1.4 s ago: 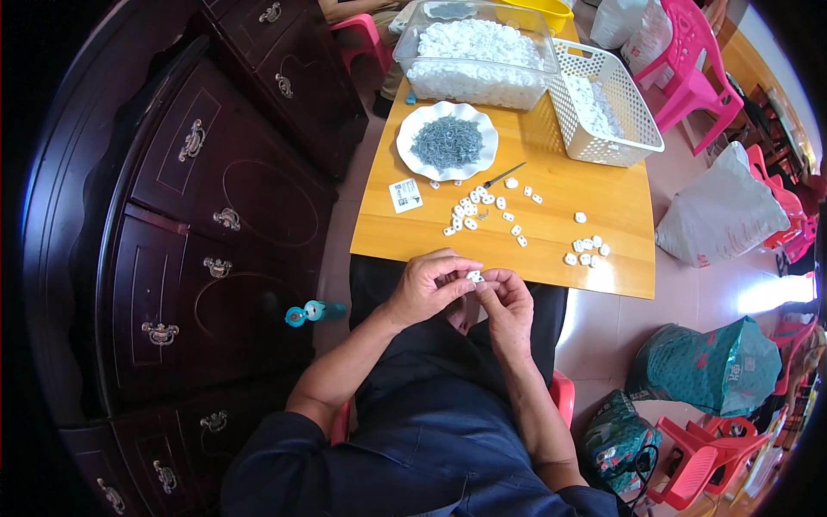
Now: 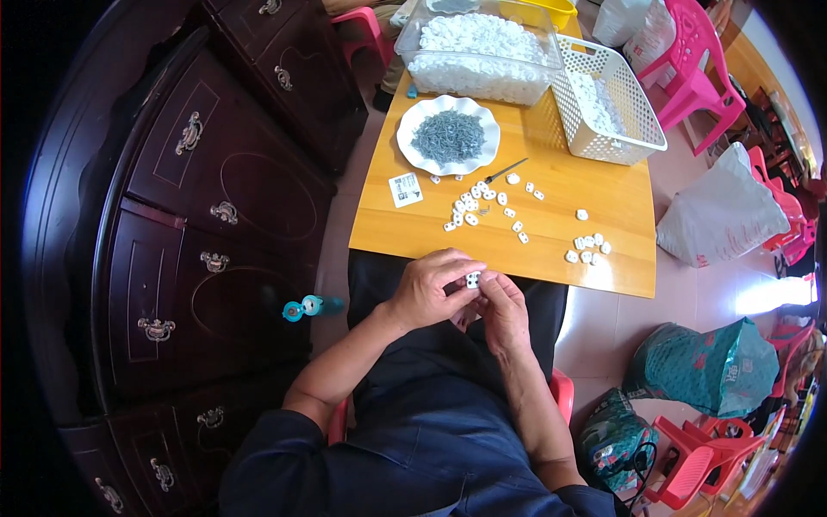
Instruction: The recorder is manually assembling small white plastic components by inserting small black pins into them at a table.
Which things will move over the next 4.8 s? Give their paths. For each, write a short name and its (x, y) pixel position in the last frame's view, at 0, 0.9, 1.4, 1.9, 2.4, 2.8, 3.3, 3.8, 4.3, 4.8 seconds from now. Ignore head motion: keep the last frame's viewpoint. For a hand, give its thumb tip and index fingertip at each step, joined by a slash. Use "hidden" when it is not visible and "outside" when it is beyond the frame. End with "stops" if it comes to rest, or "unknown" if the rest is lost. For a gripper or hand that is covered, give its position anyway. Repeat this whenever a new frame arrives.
small white plastic assembly with holes: (473, 279) (469, 279) (470, 278) (472, 281) (475, 277) (474, 278) (537, 255) (584, 237) (583, 229) (583, 229)
left hand: (474, 287)/(481, 266) (468, 288)/(479, 269) (472, 287)/(479, 269) (471, 284)/(478, 269) (471, 285)/(478, 269) (471, 285)/(479, 269) (484, 212)/(477, 210) (488, 203)/(485, 204) (497, 207)/(492, 208) (497, 216)/(493, 213)
right hand: (487, 275)/(475, 276) (482, 275)/(472, 283) (478, 276)/(467, 283) (478, 277)/(467, 285) (481, 276)/(470, 283) (483, 275)/(472, 283) (555, 243)/(559, 251) (573, 233)/(580, 236) (548, 226)/(554, 228) (518, 180)/(523, 176)

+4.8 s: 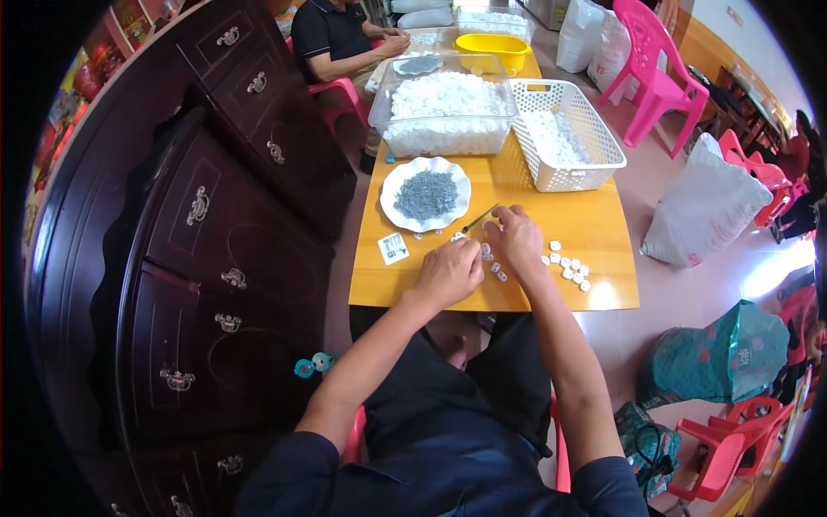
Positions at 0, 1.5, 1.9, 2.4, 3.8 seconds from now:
round white plastic cap: (495, 217) (483, 295) (483, 292) (482, 289) (476, 291)
left hand: (476, 261)/(473, 258) (479, 295)/(487, 281) (479, 291)/(483, 285) (473, 287)/(474, 284) (473, 289)/(471, 290)
right hand: (494, 224)/(498, 220) (491, 281)/(486, 288) (491, 286)/(479, 297) (482, 291)/(482, 290) (516, 280)/(516, 276)

